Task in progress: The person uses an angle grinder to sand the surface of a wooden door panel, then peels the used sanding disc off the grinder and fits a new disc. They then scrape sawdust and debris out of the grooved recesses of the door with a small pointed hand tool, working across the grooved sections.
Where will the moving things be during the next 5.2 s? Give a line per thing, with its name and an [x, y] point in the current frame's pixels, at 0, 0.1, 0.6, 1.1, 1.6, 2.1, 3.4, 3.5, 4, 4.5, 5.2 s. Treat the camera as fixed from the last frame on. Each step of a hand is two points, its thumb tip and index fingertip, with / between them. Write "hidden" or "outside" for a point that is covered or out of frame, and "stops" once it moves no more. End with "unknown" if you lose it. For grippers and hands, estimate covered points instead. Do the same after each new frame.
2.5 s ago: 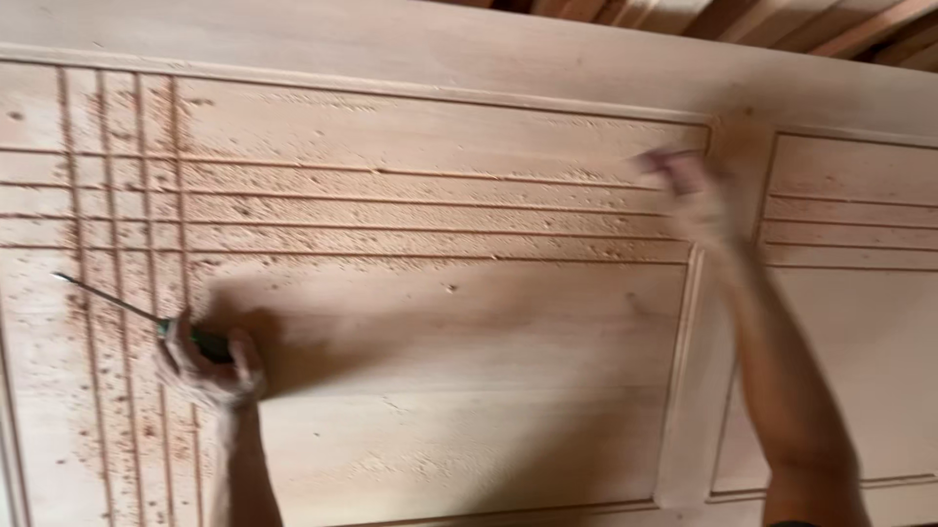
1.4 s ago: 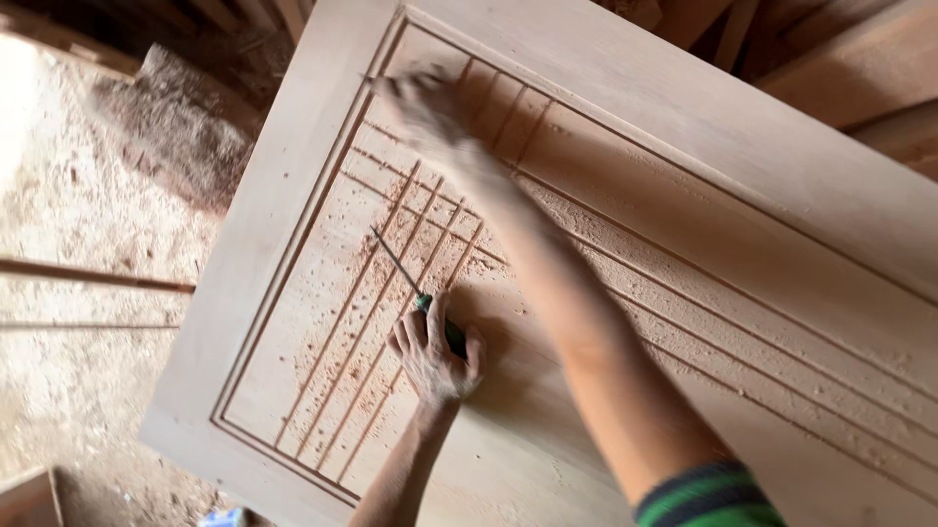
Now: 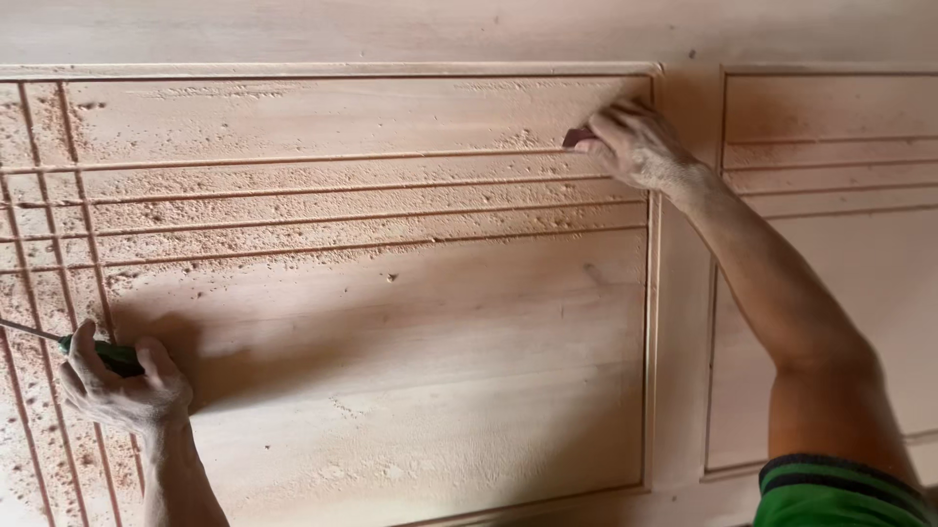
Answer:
green-handled screwdriver: [67, 344] [67, 344] [67, 339] [75, 343] [76, 336] [69, 331] [83, 326] [82, 326] [62, 332] [67, 331] [90, 326]
folded maroon sandpaper piece: [579, 139] [573, 137] [243, 153] [609, 175] [596, 165] [541, 158] [59, 181] [60, 178] [76, 174] [46, 176] outside
left hand: [137, 327]/[90, 314] [134, 322]/[88, 312] [137, 322]/[96, 309] [139, 320]/[92, 306] [149, 322]/[105, 308] [139, 333]/[98, 311] [156, 330]/[79, 309] [150, 328]/[80, 310] [140, 329]/[59, 314] [146, 332]/[57, 315] [156, 330]/[89, 311]
right hand: [589, 145]/[594, 131] [584, 141]/[591, 127] [279, 172]/[269, 162] [600, 186]/[602, 174] [594, 157]/[580, 170] [536, 162]/[551, 161] [72, 180]/[83, 181] [75, 182]/[85, 184] [79, 175]/[82, 163] [31, 186]/[60, 171] outside

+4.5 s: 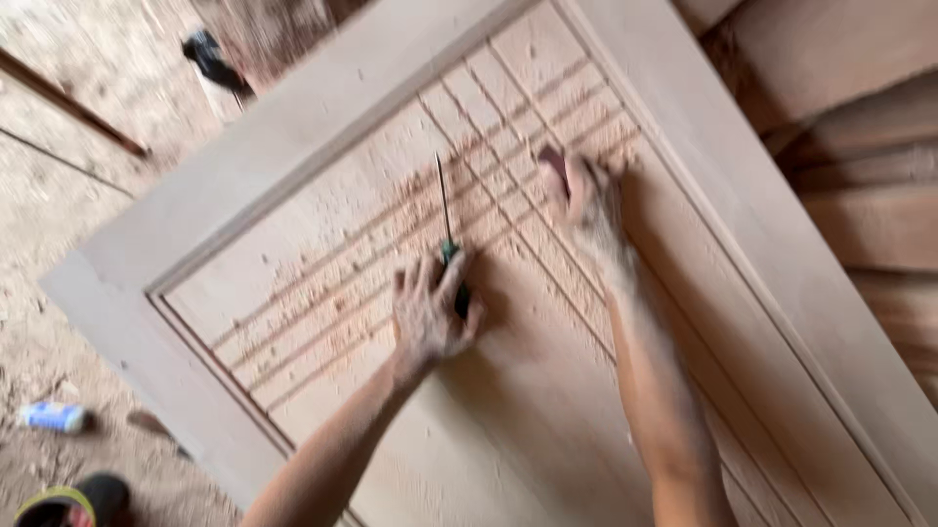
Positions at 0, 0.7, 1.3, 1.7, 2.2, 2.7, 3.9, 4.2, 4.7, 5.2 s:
green-handled screwdriver: [448, 249] [447, 250] [453, 261] [478, 310] [477, 309] [476, 308] [444, 250] [442, 250] [464, 269] [422, 343]
folded maroon sandpaper piece: [553, 161] [498, 80] outside outside outside outside [448, 64] [513, 181] [756, 518] outside
left hand: [475, 299]/[465, 242] [472, 298]/[461, 244] [492, 306]/[477, 252] [515, 331]/[493, 280] unknown
right hand: [545, 162]/[555, 162] [491, 86]/[496, 67] outside outside outside outside [438, 65]/[427, 47] [513, 184]/[512, 168] outside/[754, 500] outside

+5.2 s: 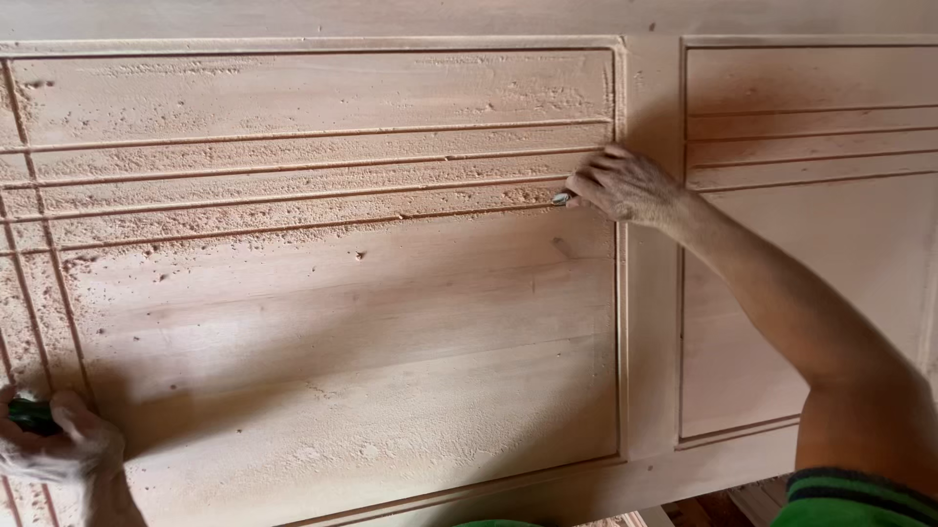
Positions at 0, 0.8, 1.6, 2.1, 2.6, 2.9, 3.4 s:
green-handled screwdriver: [26, 416] outside outside outside outside outside outside
folded maroon sandpaper piece: [563, 198] [16, 240] [106, 238] [539, 205] [429, 353] [197, 492] [124, 526]
left hand: [35, 398]/[6, 373] [44, 380]/[14, 367] [35, 390]/[6, 374] [10, 380]/outside [12, 379]/outside [14, 408]/outside outside
right hand: [574, 199]/[578, 190] [15, 234]/outside [97, 241]/[120, 239] [558, 199]/[546, 190] [439, 336]/[408, 347] [199, 483]/[207, 465] outside

